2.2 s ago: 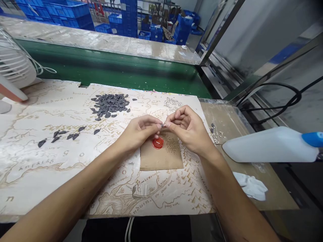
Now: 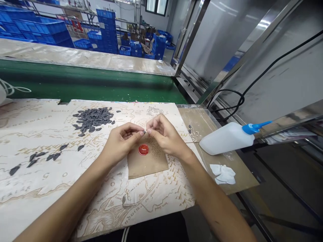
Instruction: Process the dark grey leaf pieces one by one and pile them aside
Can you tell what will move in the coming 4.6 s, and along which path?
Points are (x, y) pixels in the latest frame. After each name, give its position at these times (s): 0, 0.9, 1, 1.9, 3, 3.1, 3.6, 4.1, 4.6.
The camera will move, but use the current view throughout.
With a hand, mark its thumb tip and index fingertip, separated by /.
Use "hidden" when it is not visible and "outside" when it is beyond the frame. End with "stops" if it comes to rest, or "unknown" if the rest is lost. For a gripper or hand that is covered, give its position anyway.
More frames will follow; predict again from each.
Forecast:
dark grey leaf piece: (144, 132) (145, 135) (146, 136) (142, 139) (141, 138) (128, 129) (133, 125) stops
tiny metal pin: (146, 130) (147, 133) (147, 134) (142, 139) (142, 138) (162, 135) (186, 129) hidden hidden
left hand: (148, 133)/(145, 132) (142, 135)/(145, 135) (145, 136)/(145, 137) (143, 140)/(143, 139) (138, 138)/(139, 137) (132, 133)/(132, 131) (135, 129)/(133, 126) stops
right hand: (146, 129)/(156, 128) (144, 134)/(157, 128) (143, 136)/(157, 130) (142, 141)/(150, 135) (147, 138)/(157, 130) (161, 134)/(175, 127) (185, 129)/(202, 126) (192, 135)/(192, 132) (175, 124)/(175, 121)

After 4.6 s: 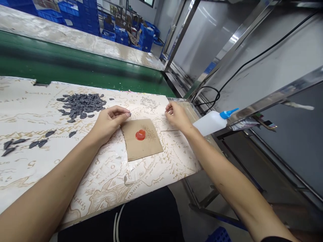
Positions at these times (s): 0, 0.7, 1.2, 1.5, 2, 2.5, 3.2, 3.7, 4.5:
tiny metal pin: hidden hidden (144, 111) (142, 108) (136, 112) (144, 120) (143, 127) (144, 115) (140, 115)
left hand: (133, 115)/(129, 114) (134, 115)/(131, 114) (134, 114)/(131, 114) (138, 114)/(137, 112) (140, 110)/(137, 114) (137, 112)/(134, 112) (133, 111)/(130, 110) (135, 113)/(132, 113) (142, 117)/(139, 117)
right hand: (167, 114)/(167, 110) (146, 110)/(146, 107) (145, 112)/(146, 108) (141, 105)/(150, 103) (134, 110)/(145, 108) (141, 120)/(153, 117) (143, 126)/(154, 124) (142, 115)/(152, 113) (139, 113)/(149, 110)

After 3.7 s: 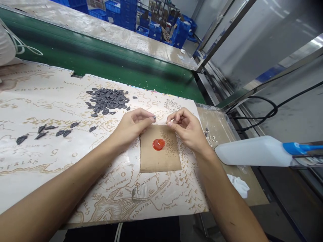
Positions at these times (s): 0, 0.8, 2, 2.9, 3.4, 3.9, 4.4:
dark grey leaf piece: (154, 118) (161, 124) (108, 125) (92, 126) (84, 127) stops
dark grey leaf piece: hidden hidden hidden (105, 113) (142, 114) (154, 117) (168, 122)
left hand: (158, 120)/(154, 119) (165, 126)/(161, 125) (116, 123)/(116, 124) (112, 113)/(112, 114) (143, 117)/(144, 114) (155, 119)/(158, 116) (175, 120)/(168, 124)
right hand: (165, 123)/(177, 122) (163, 122)/(175, 118) (176, 117)/(179, 116) (175, 120)/(176, 117) (173, 118)/(174, 117) (170, 117)/(173, 115) (171, 117)/(179, 115)

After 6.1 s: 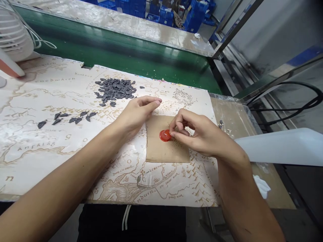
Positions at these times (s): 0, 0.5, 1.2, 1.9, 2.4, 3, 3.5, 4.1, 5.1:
dark grey leaf piece: (160, 101) (158, 99) (164, 100) (179, 106) (176, 106) (173, 107) (175, 104) (170, 109) (168, 113)
tiny metal pin: (169, 134) (170, 132) (176, 112) (175, 110) (174, 110) (174, 110) (178, 107) (177, 109) (177, 111)
left hand: (162, 102)/(161, 102) (162, 99)/(158, 100) (162, 102)/(163, 103) (174, 109)/(169, 111) (173, 110)/(170, 111) (171, 110)/(170, 111) (177, 110)/(173, 110) (176, 113)/(174, 111) (174, 112)/(172, 111)
right hand: (170, 133)/(184, 134) (172, 131)/(187, 131) (174, 112)/(192, 108) (177, 107)/(194, 106) (175, 108)/(194, 107) (174, 107)/(192, 107) (179, 104)/(192, 106) (175, 106)/(188, 108) (175, 108)/(187, 106)

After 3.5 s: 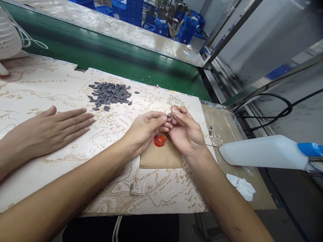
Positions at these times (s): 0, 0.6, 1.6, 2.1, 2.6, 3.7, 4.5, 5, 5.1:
dark grey leaf piece: (169, 116) (167, 117) (166, 119) (165, 119) (163, 119) (168, 114) (85, 114) (42, 123) (43, 123)
left hand: (170, 117)/(167, 116) (169, 119)/(167, 117) (167, 118)/(166, 117) (168, 118)/(167, 117) (166, 116)/(163, 116) (168, 116)/(163, 115) (102, 116)/(97, 116) (64, 124)/(57, 120) (80, 121)/(73, 116)
right hand: (172, 111)/(185, 113) (169, 113)/(181, 115) (169, 115)/(180, 113) (168, 114)/(180, 113) (166, 115)/(184, 113) (168, 114)/(182, 112) (181, 115)/(183, 113) (178, 115)/(178, 113) (177, 116)/(178, 113)

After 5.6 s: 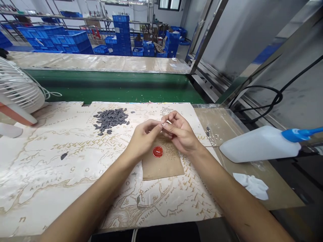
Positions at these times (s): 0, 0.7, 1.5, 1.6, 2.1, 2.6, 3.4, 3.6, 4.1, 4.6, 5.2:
dark grey leaf piece: hidden hidden hidden hidden hidden (130, 133) (143, 131) (151, 135) (153, 137) stops
tiny metal pin: (163, 124) (160, 127) (161, 135) (160, 140) (159, 148) (167, 132) (162, 131) (157, 133) (154, 136) stops
left hand: (166, 124)/(166, 127) (160, 127)/(157, 130) (136, 124)/(137, 127) (129, 124)/(130, 124) (126, 124)/(127, 125) (133, 131)/(133, 132) (145, 129)/(142, 127) (153, 135)/(149, 132) (154, 137)/(151, 135) stops
right hand: (162, 123)/(172, 119) (157, 126)/(168, 123) (162, 137)/(168, 133) (162, 141)/(167, 137) (164, 149)/(167, 148) (169, 134)/(172, 131) (162, 131)/(172, 126) (157, 132)/(168, 127) (153, 134)/(165, 130) stops

